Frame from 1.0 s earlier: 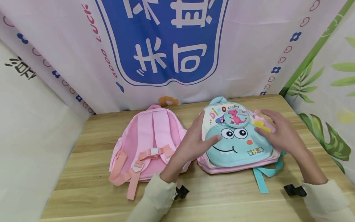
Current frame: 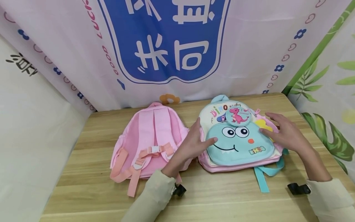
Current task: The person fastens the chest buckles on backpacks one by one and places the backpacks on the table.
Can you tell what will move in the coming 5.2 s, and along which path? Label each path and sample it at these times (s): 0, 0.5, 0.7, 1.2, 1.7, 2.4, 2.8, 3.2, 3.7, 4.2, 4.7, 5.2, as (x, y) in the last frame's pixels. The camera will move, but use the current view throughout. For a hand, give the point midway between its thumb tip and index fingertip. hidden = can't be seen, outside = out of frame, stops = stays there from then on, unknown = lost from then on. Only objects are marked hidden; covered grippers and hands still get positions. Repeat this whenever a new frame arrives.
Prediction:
pink and teal dinosaur backpack: (239, 135) (239, 135) (239, 135) (239, 135) (239, 135) (234, 132) (228, 129) (224, 128) (220, 126) (213, 124) (209, 122) (205, 120)
left hand: (205, 125) (204, 134) (203, 136) (203, 136) (204, 134) (197, 121) (192, 115) (188, 111) (186, 109) (186, 101) (189, 96) (193, 91)
right hand: (257, 122) (257, 125) (258, 126) (258, 128) (256, 130) (250, 132) (243, 131) (240, 131) (235, 132) (228, 132) (224, 133) (218, 133)

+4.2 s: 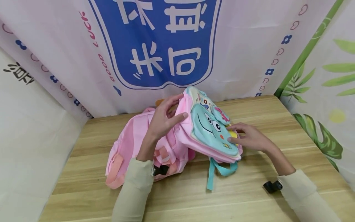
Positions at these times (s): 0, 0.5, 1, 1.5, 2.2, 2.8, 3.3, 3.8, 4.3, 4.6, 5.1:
pink and teal dinosaur backpack: (207, 126) (203, 125) (199, 123) (196, 122) (202, 121) (209, 120) (216, 119) (224, 119) (230, 118) (233, 118) (238, 118)
left hand: (181, 104) (183, 100) (186, 95) (187, 93) (198, 90) (206, 92) (215, 94) (226, 97) (236, 101) (238, 105) (227, 112)
right hand: (223, 134) (219, 135) (213, 136) (207, 134) (209, 133) (224, 118) (236, 107) (245, 102) (248, 102) (252, 101) (258, 100)

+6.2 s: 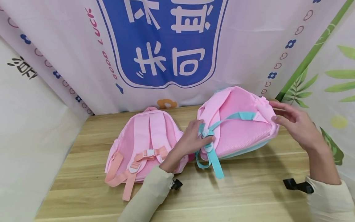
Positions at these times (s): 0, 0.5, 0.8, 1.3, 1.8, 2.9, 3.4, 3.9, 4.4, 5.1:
pink and teal dinosaur backpack: (238, 123) (234, 127) (232, 129) (229, 131) (227, 132) stops
left hand: (204, 128) (201, 132) (200, 134) (198, 138) (199, 140) (195, 137) (183, 126) (182, 125) (180, 124) (183, 126)
right hand: (265, 110) (263, 117) (260, 120) (254, 127) (252, 133) (251, 134) (234, 125) (209, 121) (191, 122) (191, 128)

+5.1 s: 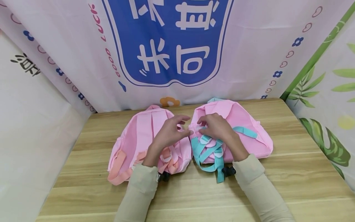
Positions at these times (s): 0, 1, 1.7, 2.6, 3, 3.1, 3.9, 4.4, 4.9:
left hand: (187, 125) (214, 132) (231, 139) (227, 137) (233, 137) (233, 139) (227, 143) (225, 138) (221, 134)
right hand: (194, 127) (233, 119) (247, 126) (244, 131) (244, 132) (244, 132) (241, 138) (241, 136) (240, 134)

